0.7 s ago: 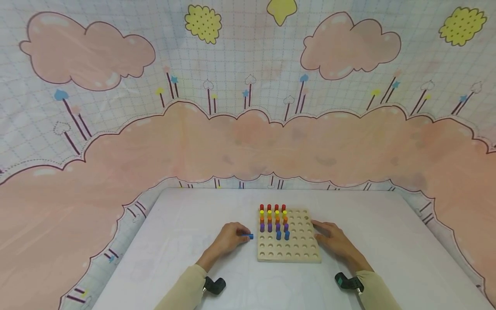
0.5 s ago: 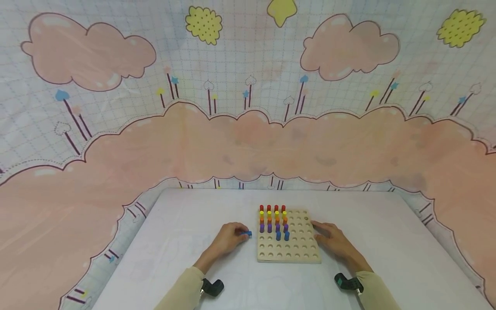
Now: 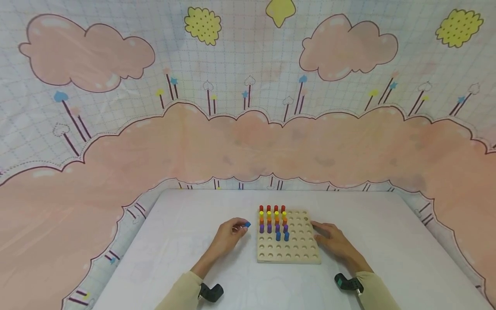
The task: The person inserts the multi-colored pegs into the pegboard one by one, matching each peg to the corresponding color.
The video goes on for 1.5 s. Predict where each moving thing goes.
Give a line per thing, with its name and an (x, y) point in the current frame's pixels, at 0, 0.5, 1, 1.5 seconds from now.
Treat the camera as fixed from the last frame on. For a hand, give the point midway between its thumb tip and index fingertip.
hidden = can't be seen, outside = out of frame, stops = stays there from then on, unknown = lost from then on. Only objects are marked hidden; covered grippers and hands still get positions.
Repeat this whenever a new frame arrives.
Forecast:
blue wooden peg: (247, 225) (255, 224) (264, 228) (269, 230)
left hand: (242, 226) (251, 225) (260, 230) (265, 232)

